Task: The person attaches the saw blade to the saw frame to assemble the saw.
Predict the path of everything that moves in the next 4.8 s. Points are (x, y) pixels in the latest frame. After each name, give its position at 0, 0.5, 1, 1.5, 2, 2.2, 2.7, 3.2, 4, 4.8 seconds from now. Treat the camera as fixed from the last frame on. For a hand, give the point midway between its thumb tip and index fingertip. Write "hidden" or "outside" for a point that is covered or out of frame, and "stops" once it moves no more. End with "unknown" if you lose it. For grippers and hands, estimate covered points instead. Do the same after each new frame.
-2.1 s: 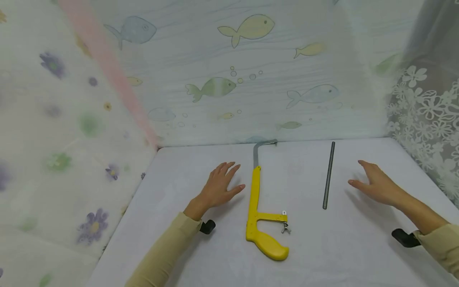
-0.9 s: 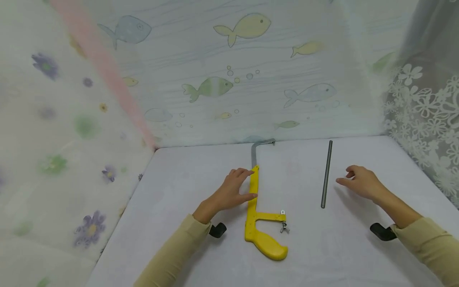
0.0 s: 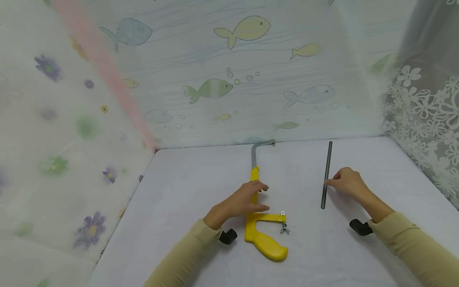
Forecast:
dark metal saw blade: (327, 175) (327, 174) (324, 175) (322, 174) (321, 174) (321, 173) (320, 174) (321, 175) (310, 176) (297, 175)
left hand: (267, 199) (272, 209) (275, 215) (276, 219) stops
right hand: (329, 182) (327, 182) (327, 182) (327, 182) (327, 181) (326, 179) (322, 181) (322, 183) (309, 184) (296, 183)

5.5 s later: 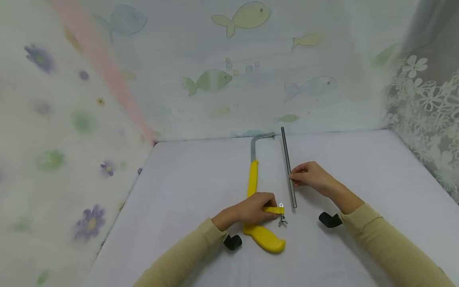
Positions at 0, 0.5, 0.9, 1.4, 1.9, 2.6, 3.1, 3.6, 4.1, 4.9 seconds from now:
dark metal saw blade: (288, 167) (281, 166) (279, 166) (276, 166) (279, 169) stops
right hand: (288, 177) (280, 175) (278, 176) (276, 175) (277, 176) (276, 178) (276, 178) (277, 178) (277, 180) (280, 184)

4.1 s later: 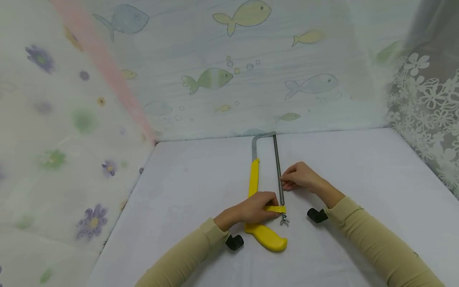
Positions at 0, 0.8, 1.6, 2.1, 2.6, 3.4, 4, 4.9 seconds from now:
right hand: (278, 179) (281, 183) (284, 202) (288, 218) (289, 222) (285, 227) stops

